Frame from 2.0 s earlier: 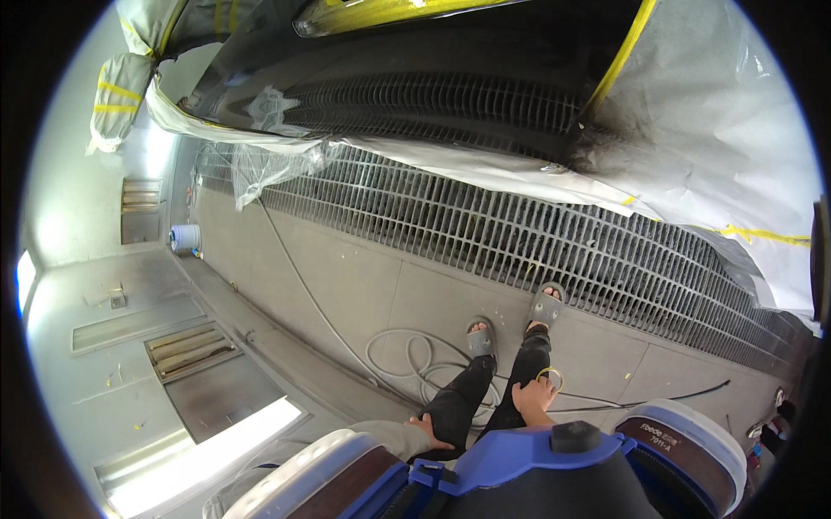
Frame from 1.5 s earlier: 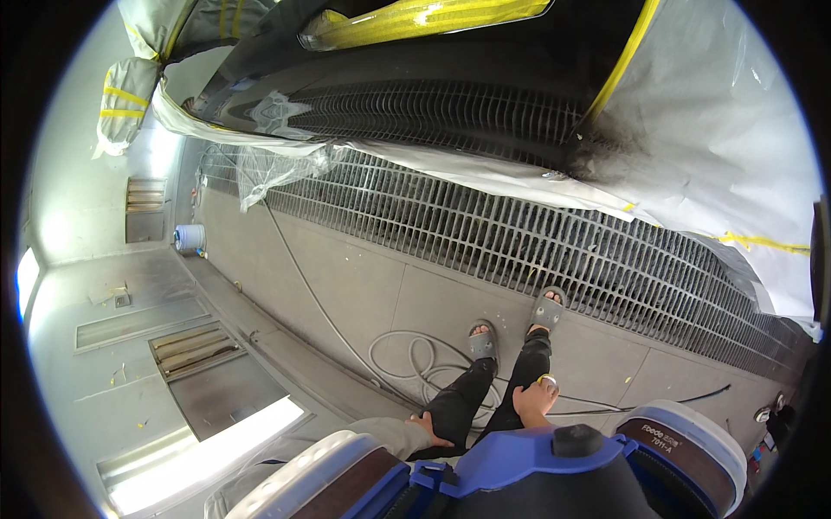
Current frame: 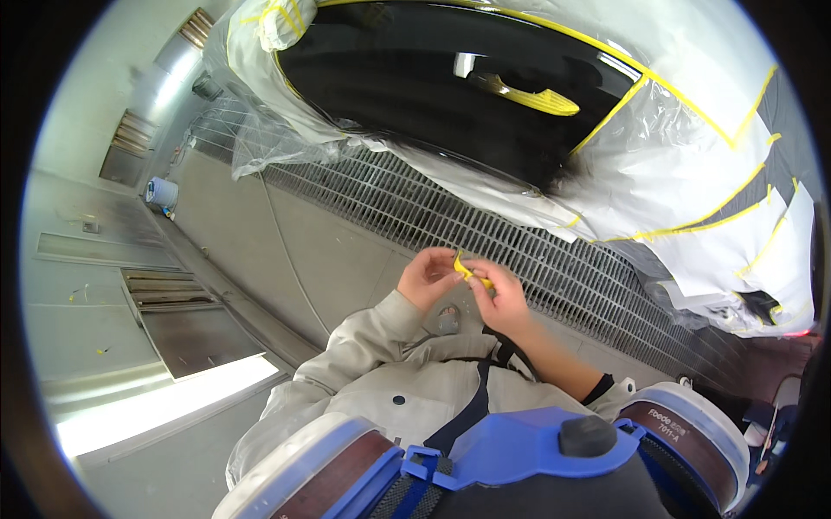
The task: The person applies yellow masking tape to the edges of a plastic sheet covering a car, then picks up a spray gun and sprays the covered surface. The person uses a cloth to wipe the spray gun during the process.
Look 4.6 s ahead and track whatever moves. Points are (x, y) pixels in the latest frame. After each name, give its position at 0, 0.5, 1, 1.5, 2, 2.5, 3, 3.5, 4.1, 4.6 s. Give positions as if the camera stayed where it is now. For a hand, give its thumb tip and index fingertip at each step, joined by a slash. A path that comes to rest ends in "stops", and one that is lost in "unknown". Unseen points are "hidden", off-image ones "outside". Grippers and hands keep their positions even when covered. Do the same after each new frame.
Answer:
yellow masking tape roll: (473, 270) (468, 270) (469, 290) (464, 280) (466, 309) (462, 333) (480, 331) (496, 334) (477, 337) (471, 321)
left hand: (457, 276)/(455, 255) (445, 262)/(450, 233) (440, 267)/(447, 263) (442, 269)/(439, 267) (439, 309)/(443, 297) (434, 326)/(436, 318) (448, 330)/(442, 327) (460, 323)/(457, 320) (437, 333)/(437, 325) (420, 319)/(414, 317)
right hand: (473, 279)/(468, 264) (482, 294)/(483, 279) (484, 314)/(478, 306) (467, 281)/(468, 275) (462, 309)/(462, 309) (452, 328)/(452, 325) (467, 329)/(466, 324) (483, 333)/(483, 330) (467, 334)/(459, 319) (461, 317)/(462, 316)

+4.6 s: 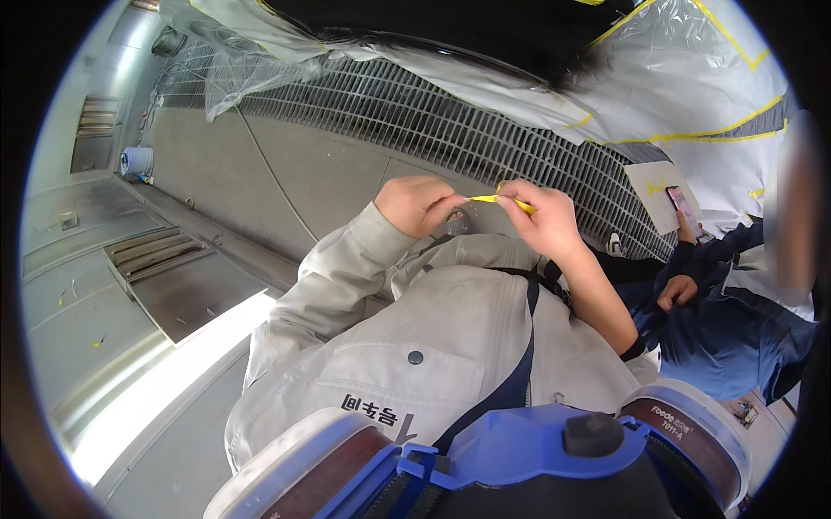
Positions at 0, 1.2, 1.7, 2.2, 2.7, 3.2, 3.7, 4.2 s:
yellow masking tape roll: (517, 200) (563, 158) (557, 158) (566, 149) (582, 134) (571, 134) (570, 118) (549, 105)
twisted strip of yellow tape: (482, 199) (498, 176) (502, 171) (501, 166) (498, 158) (485, 119) (536, 110) (560, 144)
left hand: (458, 201)/(448, 200) (477, 154)/(462, 186) (487, 173)/(499, 158) (477, 166)/(477, 162) (468, 140)/(457, 180) (465, 131)/(470, 162) (483, 136)/(502, 159) (520, 122)/(522, 87)
right hand: (506, 196)/(505, 195) (511, 184)/(513, 175) (517, 180)/(515, 178) (523, 173)/(519, 163) (530, 165)/(532, 158) (528, 141)/(520, 125) (534, 129)/(525, 131) (574, 135)/(570, 156)

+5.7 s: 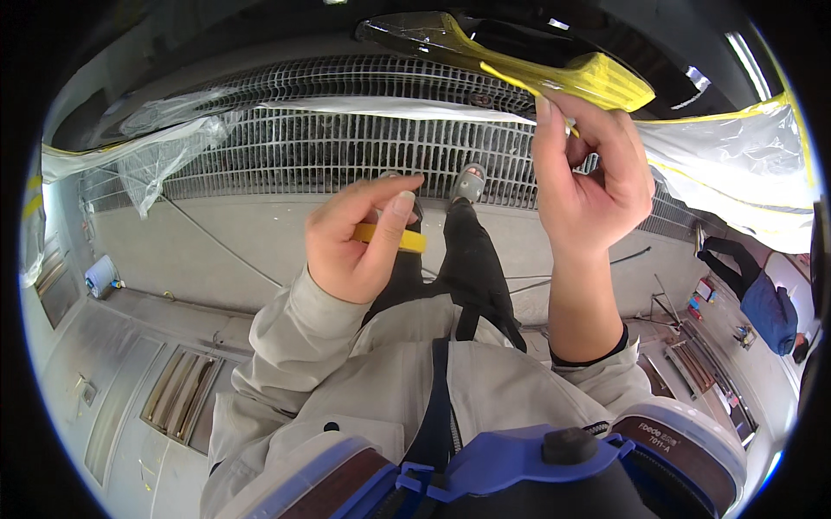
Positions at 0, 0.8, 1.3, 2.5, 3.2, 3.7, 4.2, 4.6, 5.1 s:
yellow masking tape roll: (392, 239) (394, 252) (391, 250) (388, 248) (387, 247) (387, 247) (387, 248) (386, 248) (336, 264)
twisted strip of yellow tape: (522, 86) (502, 41) (497, 40) (495, 37) (497, 37) (498, 38) (498, 38) (502, 42) (458, 215)
left hand: (407, 204)/(411, 186) (405, 211)/(413, 203) (404, 212)/(411, 201) stops
right hand: (538, 112)/(551, 102) (517, 61)/(525, 49) (518, 63)/(523, 48) (515, 57)/(516, 43) (518, 57)/(518, 44) (518, 57)/(519, 44) (517, 57)/(520, 45) (522, 65)/(525, 48) (472, 215)/(476, 210)

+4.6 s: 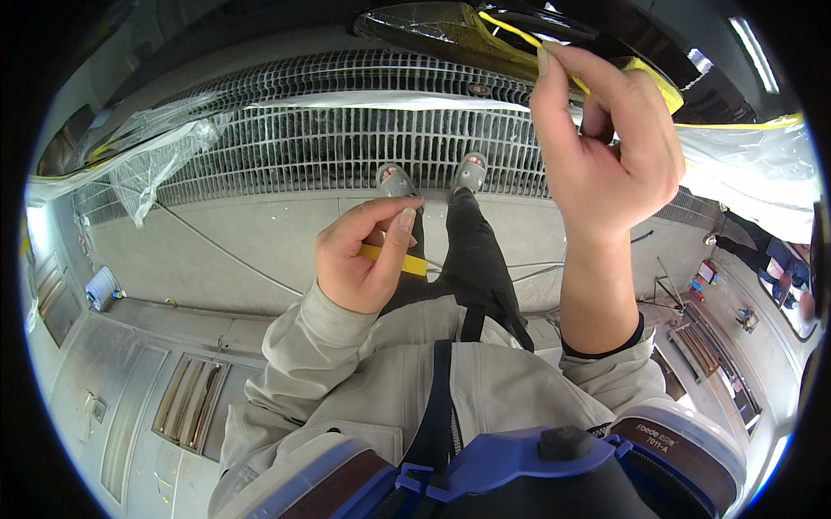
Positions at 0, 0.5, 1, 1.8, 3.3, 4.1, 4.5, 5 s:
yellow masking tape roll: (396, 261) (339, 265) (321, 318) (362, 365) (304, 361) hidden hidden hidden
twisted strip of yellow tape: (526, 38) (465, 214) (596, 228) hidden hidden hidden hidden hidden
left hand: (407, 219)/(414, 205) (339, 242)/(335, 239) (319, 305)/(315, 301) (366, 366)/(358, 361) (307, 341)/(309, 344) (286, 353)/(288, 351) (258, 303)/(243, 294) (216, 300)/(214, 289)
right hand: (547, 63)/(553, 46) (480, 213)/(484, 208) (612, 233)/(600, 238) (540, 290)/(545, 282) (490, 326)/(489, 321) (437, 275)/(441, 283) (378, 298)/(385, 295) (302, 365)/(307, 360)

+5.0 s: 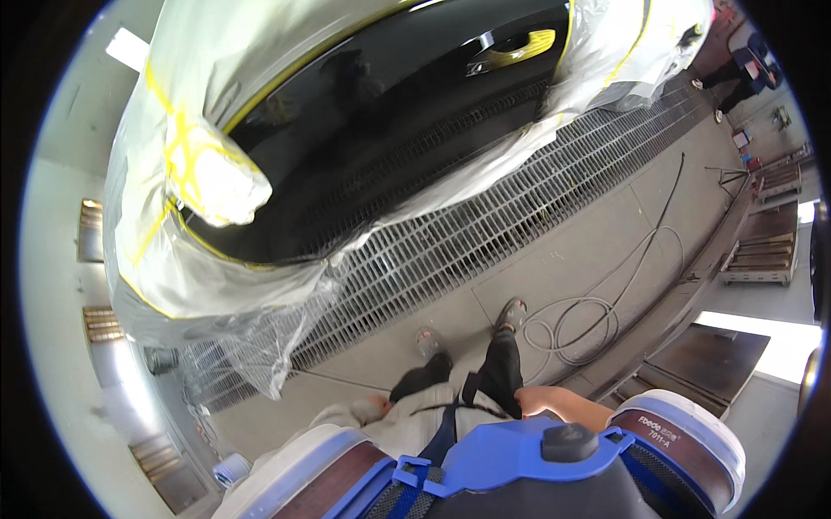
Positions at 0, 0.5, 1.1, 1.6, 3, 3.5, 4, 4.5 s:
yellow masking tape roll: hidden (501, 375) hidden hidden (509, 368) (528, 402) (560, 335) (507, 334)
left hand: (399, 406)/(392, 404) (399, 423)/(384, 402) (415, 416)/(391, 381) (415, 413)/(397, 377) (433, 411)/(408, 380) (404, 400)/(391, 392) (405, 441)/(407, 442) (434, 447)/(434, 445)
right hand: (517, 413)/(518, 410) (475, 378)/(490, 365) (480, 380)/(500, 369) (481, 384)/(498, 380) (490, 376)/(500, 377) (521, 402)/(527, 409) (535, 341)/(537, 342) (490, 343)/(502, 341)

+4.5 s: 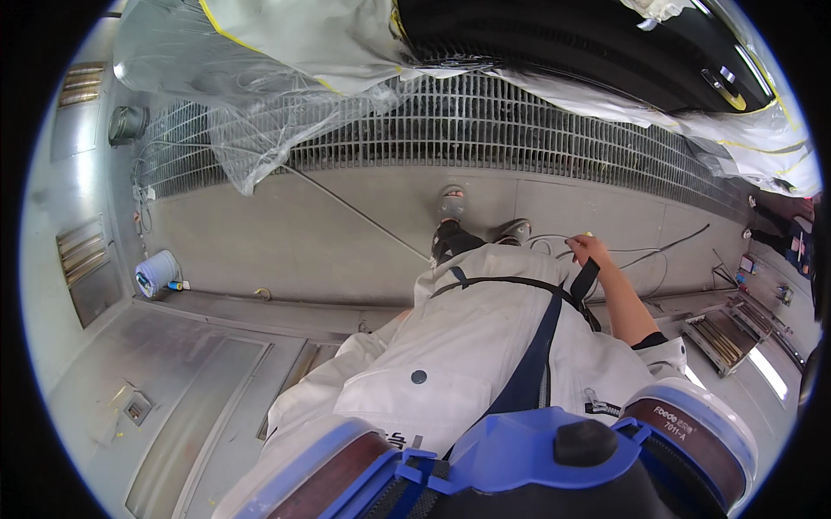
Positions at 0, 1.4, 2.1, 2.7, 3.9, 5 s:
yellow masking tape roll: (583, 243) (781, 355) (724, 318) (758, 366) hidden hidden
left hand: (436, 311)/(430, 310) (650, 277)/(644, 278) (623, 180)/(617, 177) (718, 190)/(715, 189) (726, 187)/(724, 184) (758, 179)/(754, 177)
right hand: (569, 241)/(570, 245) (780, 350)/(790, 336) (724, 316)/(723, 316) (758, 365)/(756, 367) (745, 276)/(742, 276) (782, 231)/(779, 230)

